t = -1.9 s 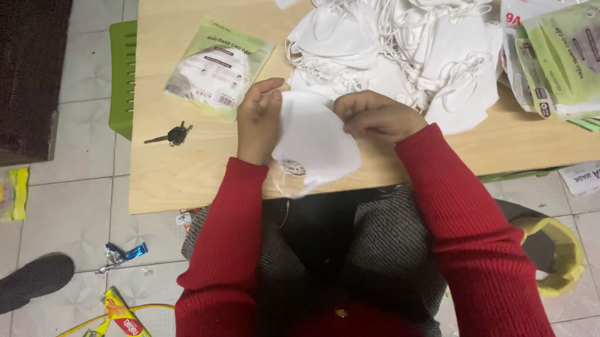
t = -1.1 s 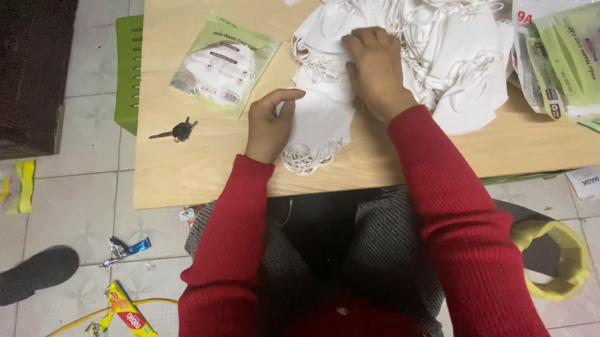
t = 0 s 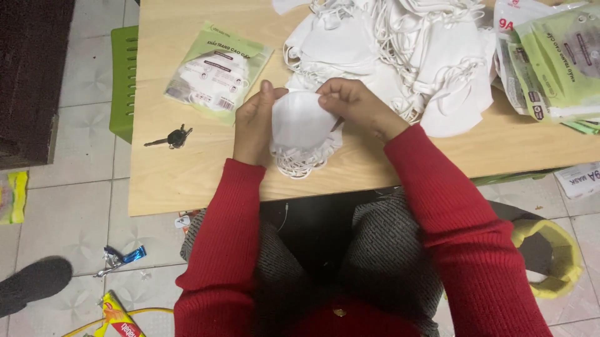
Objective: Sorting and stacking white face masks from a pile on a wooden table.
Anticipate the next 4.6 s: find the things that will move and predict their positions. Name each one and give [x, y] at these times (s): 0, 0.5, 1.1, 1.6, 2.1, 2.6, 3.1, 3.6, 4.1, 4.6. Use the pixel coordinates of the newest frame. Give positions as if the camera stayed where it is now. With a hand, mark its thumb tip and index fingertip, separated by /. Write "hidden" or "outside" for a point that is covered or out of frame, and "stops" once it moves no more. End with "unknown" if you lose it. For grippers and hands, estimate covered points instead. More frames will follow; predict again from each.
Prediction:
white face mask: [337, 42] [337, 42] [332, 47] [301, 115] [299, 115] [302, 116] hidden hidden hidden hidden
white face mask: hidden hidden hidden [336, 40] [336, 40] [334, 48] [303, 119] [306, 130] [305, 130] hidden
white face mask: hidden hidden hidden hidden hidden hidden [336, 43] [336, 43] [332, 55] [304, 128]
left hand: [267, 83]/[287, 91] [274, 100]/[278, 91] [268, 100]/[276, 90] [278, 86]/[285, 91] [270, 102]/[269, 77] [269, 102]/[278, 92] [277, 88]/[282, 93] [284, 108]/[283, 85] [283, 109]/[290, 102] [291, 103]/[291, 104]
right hand: [322, 101]/[316, 101] [343, 72]/[337, 53] [352, 63]/[348, 65] [318, 103]/[313, 97] [360, 86]/[345, 60] [359, 60]/[352, 58] [320, 104]/[316, 106] [346, 73]/[339, 59] [353, 59]/[347, 53] [313, 102]/[309, 102]

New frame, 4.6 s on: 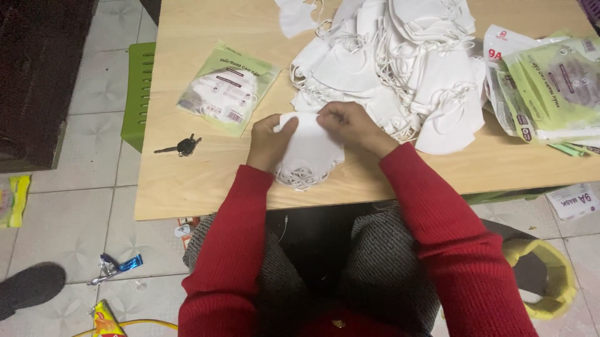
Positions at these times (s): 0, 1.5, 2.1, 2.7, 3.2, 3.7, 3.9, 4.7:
white face mask: [345, 71] [345, 71] [345, 72] [328, 97] [312, 140] [314, 143] [314, 143] hidden
white face mask: hidden hidden hidden hidden [344, 71] [347, 75] [346, 75] [315, 106]
left hand: [299, 119]/[298, 120] [295, 119]/[290, 107] [288, 121]/[298, 113] [274, 96]/[290, 109] [297, 119]/[299, 122] [299, 124]/[300, 127] [298, 124]/[300, 124] [270, 95]/[298, 117]
right hand: [320, 119]/[316, 118] [317, 120]/[314, 116] [356, 101]/[355, 89] [349, 83]/[346, 79] [349, 104]/[342, 90] [357, 103]/[353, 91] [354, 103]/[352, 94] [337, 99]/[335, 97]

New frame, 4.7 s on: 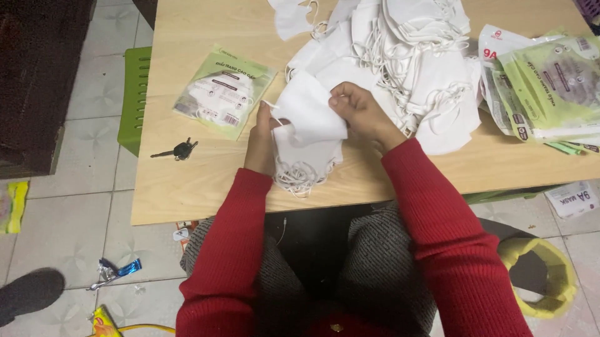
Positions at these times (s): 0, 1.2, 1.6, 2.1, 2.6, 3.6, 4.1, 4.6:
stack of white face masks: [306, 159] [308, 157] [306, 163] [305, 160] [306, 158] [309, 156] [311, 150] [308, 146]
white face mask: [310, 109] [312, 144] hidden hidden hidden hidden hidden hidden
white face mask: [345, 75] [338, 76] [323, 106] [307, 135] [308, 137] [312, 141] [314, 131] [305, 125]
small bunch of white face masks: hidden hidden [319, 67] [319, 67] [319, 67] [319, 67] [327, 65] [351, 62]
left hand: [264, 100]/[293, 121] [288, 121]/[292, 117] [277, 117]/[280, 103] [276, 117]/[271, 101] [270, 120]/[267, 103] [287, 120]/[286, 124] [283, 115]/[287, 120] [270, 117]/[276, 101]
right hand: [332, 102]/[331, 100] [357, 79]/[353, 75] [345, 83]/[344, 78] [322, 115]/[320, 111] [331, 122]/[332, 116] [340, 88]/[341, 87] [350, 81]/[347, 75] [374, 68]/[378, 60]

